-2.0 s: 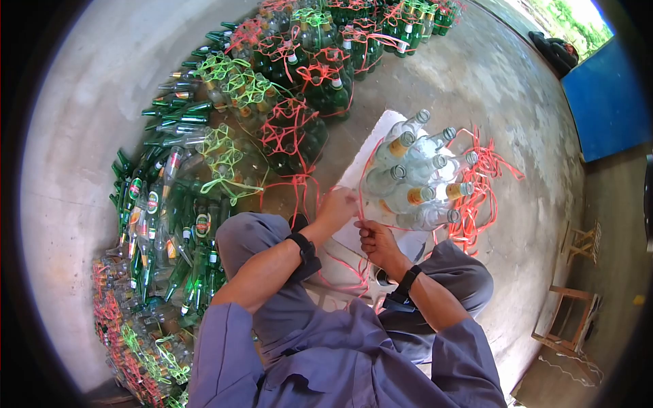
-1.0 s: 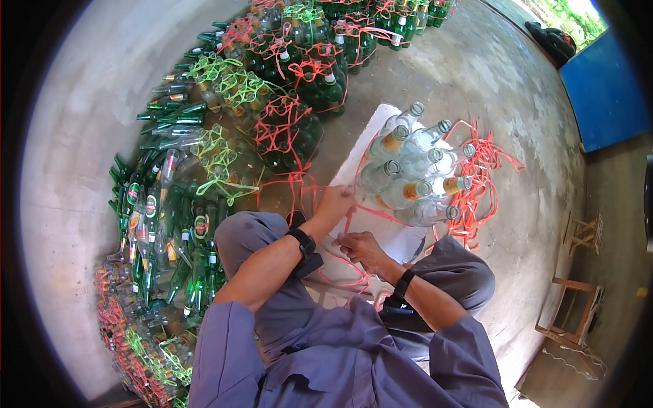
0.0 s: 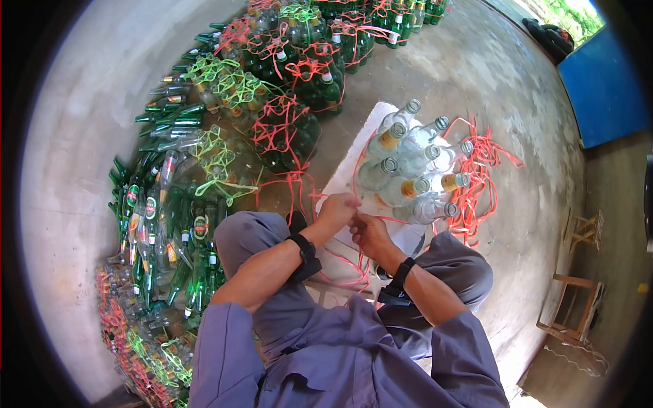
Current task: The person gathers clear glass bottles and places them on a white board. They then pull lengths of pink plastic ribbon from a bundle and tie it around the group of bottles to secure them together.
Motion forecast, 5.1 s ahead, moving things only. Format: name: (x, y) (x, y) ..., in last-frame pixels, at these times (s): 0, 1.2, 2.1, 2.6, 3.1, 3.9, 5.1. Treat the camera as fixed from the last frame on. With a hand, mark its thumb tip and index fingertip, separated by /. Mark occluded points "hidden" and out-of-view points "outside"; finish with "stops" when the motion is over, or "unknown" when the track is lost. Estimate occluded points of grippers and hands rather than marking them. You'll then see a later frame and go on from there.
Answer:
length of pink plastic ribbon: (357, 210) (360, 207) (356, 215) (352, 215) (353, 215) (361, 206) (364, 197)
left hand: (353, 211)/(355, 206) (351, 201)/(349, 202) (352, 198)/(349, 202) (345, 192)/(348, 201) (347, 193)/(352, 183) (340, 156)/(346, 162) (327, 158)/(333, 162)
right hand: (358, 214)/(353, 215) (358, 222)/(356, 200) (357, 223)/(350, 218) (356, 222)/(349, 222) (354, 223)/(351, 226) (368, 225)/(363, 229) (386, 226)/(384, 233)

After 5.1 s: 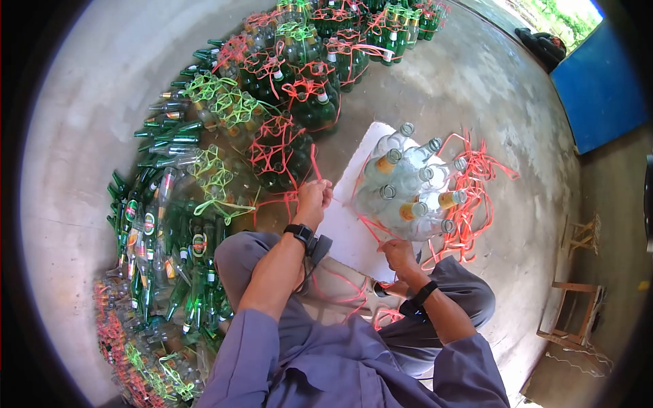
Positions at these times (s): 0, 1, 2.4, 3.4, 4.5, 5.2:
left hand: (323, 179)/(329, 183) (348, 205)/(352, 195) (344, 204)/(341, 200) (354, 214)/(352, 210) (345, 209)/(343, 200) (353, 213)/(350, 212)
right hand: (381, 246)/(380, 252) (365, 253)/(362, 258) (371, 246)/(365, 237) (359, 256)/(355, 259) (422, 224)/(408, 222) (373, 238)/(366, 238)

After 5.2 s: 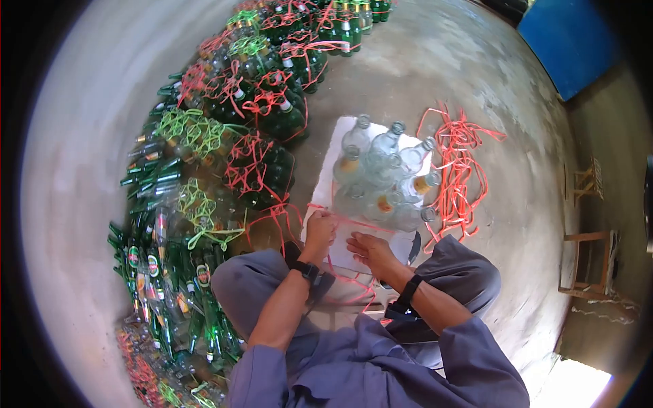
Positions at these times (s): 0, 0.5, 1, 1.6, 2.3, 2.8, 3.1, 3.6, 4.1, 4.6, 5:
left hand: (335, 215)/(332, 215) (326, 223)/(325, 226) (321, 213)/(323, 213) (302, 177)/(303, 174) (326, 137)/(343, 138) (334, 143)/(352, 145) (334, 149)/(349, 150) (334, 154)/(350, 155) (328, 196)/(327, 194) (328, 226)/(326, 228) (329, 212)/(328, 212)
right hand: (360, 236)/(354, 237) (333, 220)/(334, 221) (332, 219)/(329, 220) (333, 224)/(330, 225) (332, 224)/(330, 228) (329, 226)/(328, 232) (331, 230)/(329, 233) (330, 224)/(330, 230) (331, 224)/(329, 231) (333, 227)/(331, 232) (341, 229)/(340, 239)

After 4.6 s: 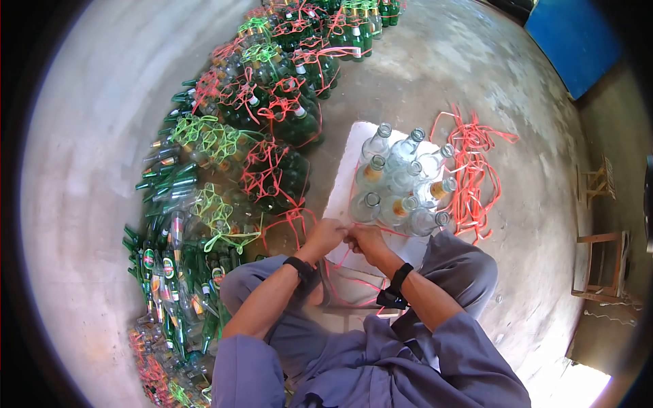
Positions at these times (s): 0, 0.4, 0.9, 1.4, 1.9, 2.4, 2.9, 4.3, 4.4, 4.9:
left hand: (344, 230)/(342, 232) (344, 216)/(343, 216) (343, 209)/(343, 210) (337, 216)/(339, 219) (351, 234)/(352, 237) (350, 232)/(351, 236) (347, 230)/(350, 225) (349, 226)/(348, 224) stops
right hand: (348, 231)/(346, 236) (356, 233)/(355, 243) (359, 230)/(360, 240) (360, 236)/(356, 244) (339, 255)/(335, 262) (357, 239)/(350, 243) (357, 233)/(355, 236) (353, 228)/(353, 229) stops

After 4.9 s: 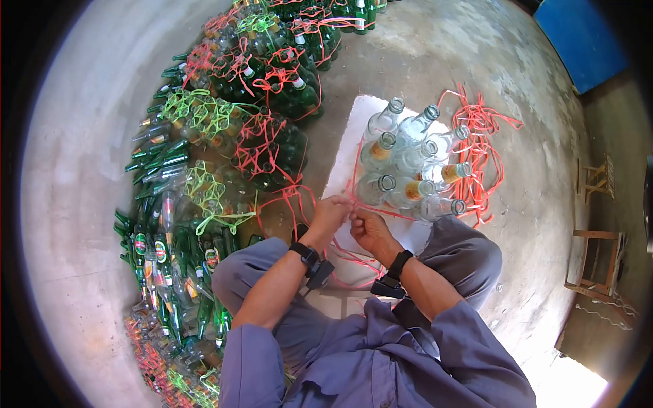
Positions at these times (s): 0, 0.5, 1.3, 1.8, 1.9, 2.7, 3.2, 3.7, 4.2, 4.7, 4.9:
length of pink plastic ribbon: (354, 203) (357, 204) (359, 203) (361, 208) (360, 210) (381, 264) (375, 248) (355, 206) (368, 206) (357, 216) (356, 219)
left hand: (353, 204)/(351, 203) (348, 194)/(349, 184) (349, 198)/(348, 186) (355, 199)/(355, 191) (357, 203)/(357, 196) (335, 319)/(343, 306) (361, 299)/(366, 297) (365, 230)/(370, 234) (367, 228)/(376, 236) (339, 253)/(349, 263) (325, 260)/(336, 269)
right hand: (354, 209)/(355, 209) (356, 209)/(356, 207) (359, 209)/(360, 208) (357, 212)/(356, 211) (357, 215)/(355, 215) (388, 235)/(376, 236) (370, 210)/(366, 213) (372, 190)/(367, 187) (387, 195)/(390, 184) stops

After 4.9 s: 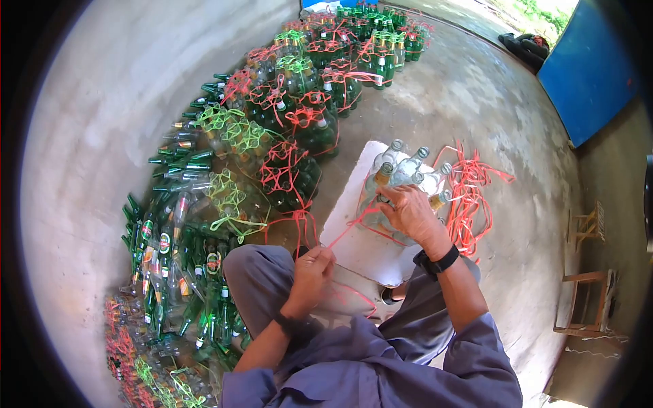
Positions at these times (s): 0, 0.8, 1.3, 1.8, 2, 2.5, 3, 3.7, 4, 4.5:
length of pink plastic ribbon: (357, 219) (369, 183) (358, 207) (370, 189) (361, 193) (386, 257) (369, 213) (366, 185) (448, 144) (451, 160)
left hand: (328, 251)/(336, 261) (356, 123)/(352, 139) (357, 166)/(352, 188) (353, 140)/(352, 162) (337, 152)/(337, 177) (391, 219)/(394, 213) (309, 224)/(303, 228) (233, 169)/(238, 175) (371, 133)/(375, 138) (409, 133)/(404, 134)
right hand: (383, 207)/(383, 194) (381, 206)/(381, 191) (382, 205)/(384, 190) (384, 203)/(383, 189) (382, 207)/(383, 189) (381, 228)/(383, 206) (404, 219)/(397, 223) (429, 207)/(416, 213) (456, 214)/(437, 217) (472, 215)/(455, 220)

